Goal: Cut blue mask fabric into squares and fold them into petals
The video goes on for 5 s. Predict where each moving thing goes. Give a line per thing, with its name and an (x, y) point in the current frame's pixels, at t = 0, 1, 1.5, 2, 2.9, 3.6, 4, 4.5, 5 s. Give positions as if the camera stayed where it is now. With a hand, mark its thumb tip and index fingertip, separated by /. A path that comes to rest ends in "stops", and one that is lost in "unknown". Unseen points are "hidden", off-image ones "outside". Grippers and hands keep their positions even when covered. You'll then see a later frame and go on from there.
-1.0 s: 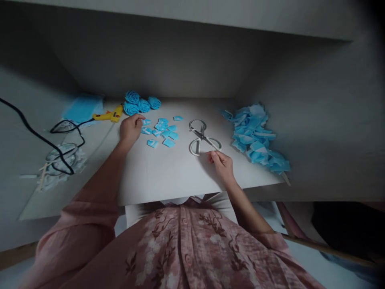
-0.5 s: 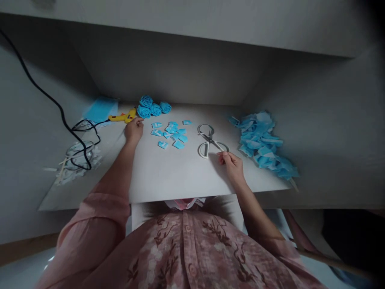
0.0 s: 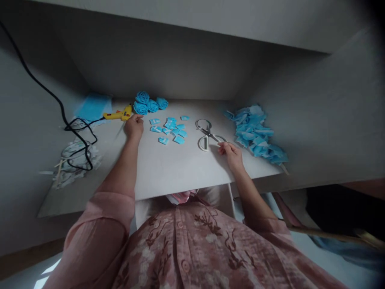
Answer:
blue and white mask fabric square: hidden hidden hidden hidden hidden (218, 112) (178, 161) stops
small stack of mask fabric squares: hidden hidden hidden hidden hidden (216, 115) (172, 165) stops
right hand: (223, 142)/(217, 146) (222, 145)/(215, 149) (206, 129)/(202, 126) (210, 127)/(205, 118) (264, 91)/(263, 101) (222, 106)/(218, 105) (196, 152)/(190, 148) (182, 155)/(175, 154) (182, 158)/(184, 159)

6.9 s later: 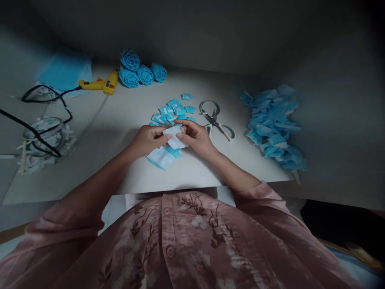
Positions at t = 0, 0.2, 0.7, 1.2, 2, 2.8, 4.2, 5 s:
left hand: (172, 138)/(167, 142) (172, 136)/(162, 143) (170, 128)/(163, 133) (168, 131)/(163, 137) (166, 127)/(164, 130) (171, 139)/(167, 142) (170, 139)/(164, 141) (173, 137)/(169, 139)
right hand: (175, 135)/(172, 123) (176, 133)/(174, 121) (184, 123)/(174, 114) (177, 134)/(172, 120) (178, 134)/(173, 123) (173, 138)/(174, 138) (187, 120)/(178, 125) (175, 133)/(176, 137)

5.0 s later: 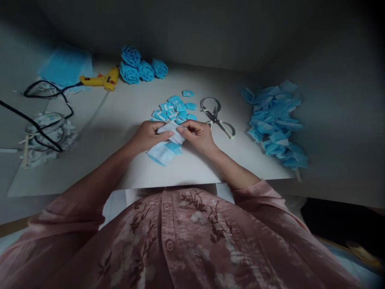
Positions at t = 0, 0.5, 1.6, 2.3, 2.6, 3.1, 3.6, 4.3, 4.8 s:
blue and white mask fabric square: (171, 132) (176, 126) (172, 129) (171, 129) (171, 128) (169, 126) (164, 120) (164, 119) (166, 113)
left hand: (173, 133)/(169, 135) (171, 133)/(168, 134) (169, 126)/(169, 110) (170, 127)/(170, 109) (171, 125)/(168, 109) (167, 121)/(163, 102) (161, 117)/(156, 97) (151, 106)/(154, 92) (168, 125)/(164, 101)
right hand: (175, 129)/(177, 133) (183, 120)/(182, 126) (185, 119)/(177, 110) (179, 126)/(174, 116) (180, 126)/(174, 117) (180, 125)/(174, 118) (179, 128)/(176, 115) (166, 125)/(172, 125) (172, 123)/(172, 122)

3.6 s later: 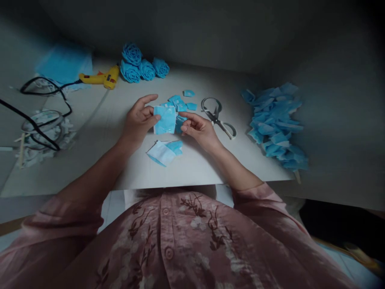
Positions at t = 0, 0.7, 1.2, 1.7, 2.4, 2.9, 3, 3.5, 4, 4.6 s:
blue and white mask fabric square: (165, 120) (165, 118) (167, 113) (171, 112) (167, 125) (166, 127) (165, 126) (169, 125) (169, 127) (170, 129)
left hand: (162, 116)/(157, 96) (152, 105)/(155, 91) (169, 125)/(164, 100) (163, 118)/(157, 95) (171, 132)/(173, 106) (165, 121)/(161, 121) (164, 119)/(160, 119) (165, 122)/(163, 122) (169, 125)/(167, 125) (167, 124)/(168, 125)
right hand: (180, 128)/(177, 115) (167, 124)/(173, 125) (173, 122)/(173, 122) (177, 122)/(176, 122) (171, 134)/(175, 132) (182, 117)/(174, 124) (176, 126)/(173, 127) (173, 125)/(175, 126) (172, 126)/(174, 127) (172, 129)/(172, 129)

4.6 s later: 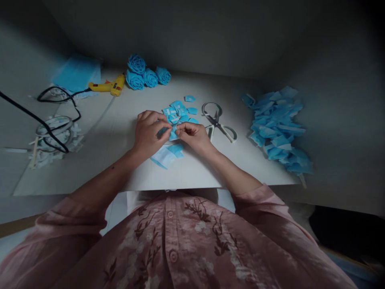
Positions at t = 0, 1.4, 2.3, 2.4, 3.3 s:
blue and white mask fabric square: (171, 132) (170, 126) (169, 144) (169, 144) (172, 136)
left hand: (169, 127)/(170, 129) (155, 107)/(157, 114) (175, 132)/(174, 120) (173, 130)/(173, 119) (169, 124)/(169, 114)
right hand: (173, 132)/(173, 133) (180, 125)/(181, 126) (172, 138)/(172, 136) (171, 137)/(173, 138) (178, 126)/(174, 128)

